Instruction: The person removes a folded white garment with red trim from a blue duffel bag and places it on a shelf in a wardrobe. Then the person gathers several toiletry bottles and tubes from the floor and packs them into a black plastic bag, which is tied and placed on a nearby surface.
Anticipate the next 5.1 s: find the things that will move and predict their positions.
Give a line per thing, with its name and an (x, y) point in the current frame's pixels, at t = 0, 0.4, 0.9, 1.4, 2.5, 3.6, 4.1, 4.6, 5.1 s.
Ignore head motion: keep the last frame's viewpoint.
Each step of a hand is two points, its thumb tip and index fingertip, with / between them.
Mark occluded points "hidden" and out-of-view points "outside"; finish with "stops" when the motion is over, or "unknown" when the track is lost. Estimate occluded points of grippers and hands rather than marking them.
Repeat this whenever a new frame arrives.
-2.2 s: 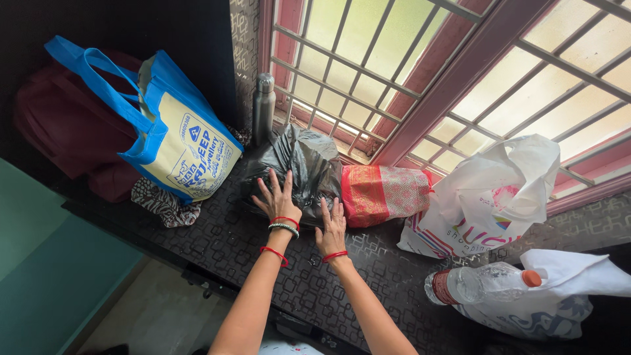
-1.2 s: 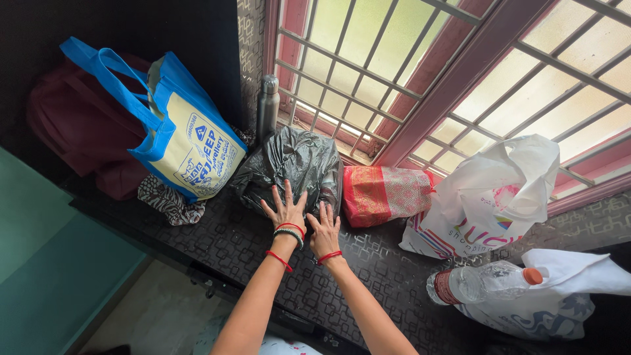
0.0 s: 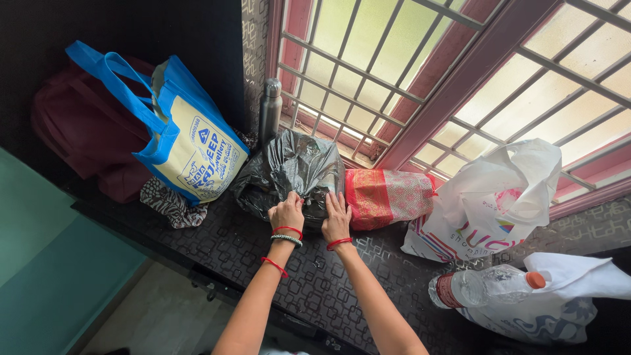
left hand: (301, 199)/(297, 201) (300, 195)/(295, 198) (311, 225)/(312, 224) (271, 191)/(271, 180) (272, 205)/(273, 203) (297, 189)/(284, 173) (289, 196)/(275, 173) (297, 196)/(256, 185) (302, 185)/(269, 172)
right hand: (330, 220)/(328, 194) (323, 199)/(329, 180) (341, 184)/(343, 180) (287, 205)/(287, 198) (281, 223)/(276, 206) (305, 202)/(309, 195) (307, 229)/(306, 219) (316, 242)/(320, 223) (318, 232)/(322, 212)

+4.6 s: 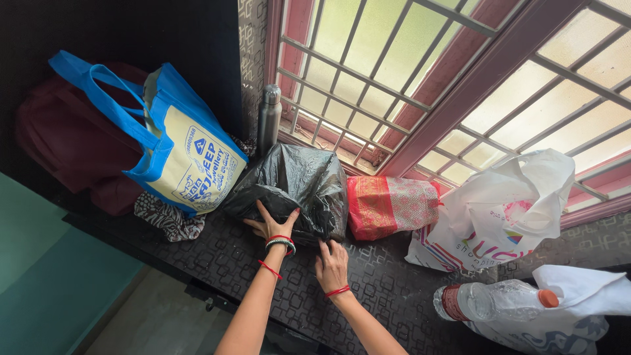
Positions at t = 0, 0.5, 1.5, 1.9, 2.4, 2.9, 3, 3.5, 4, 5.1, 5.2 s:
left hand: (298, 210)/(255, 199) (304, 198)/(269, 184) (319, 222)/(319, 209) (322, 238)/(322, 222) (294, 213)/(285, 203) (299, 182)/(285, 170) (295, 180)/(283, 171) (314, 229)/(311, 227) (346, 268)/(344, 264) outside/(390, 350) outside/(390, 351)
right hand: (319, 259)/(322, 240) (320, 248)/(325, 227) (329, 214)/(332, 201) (332, 202)/(335, 198) (321, 217)/(326, 202) (331, 225)/(337, 208) (336, 227)/(344, 211) (350, 254)/(354, 242) (384, 281)/(382, 275) outside outside

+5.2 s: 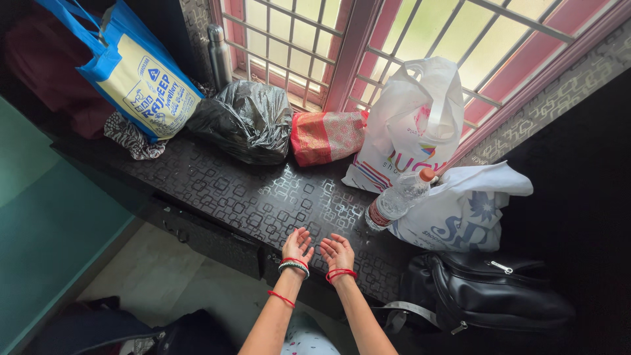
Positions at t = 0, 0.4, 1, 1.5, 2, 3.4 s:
left hand: (295, 228)/(302, 227) (284, 214)/(294, 212) (275, 212)/(285, 210) (287, 229)/(298, 225) (303, 280)/(314, 273) (302, 315)/(313, 307)
right hand: (335, 240)/(333, 235) (328, 223)/(326, 217) (316, 220)/(314, 215) (332, 235)/(332, 229) (351, 281)/(349, 274) (348, 323)/(346, 314)

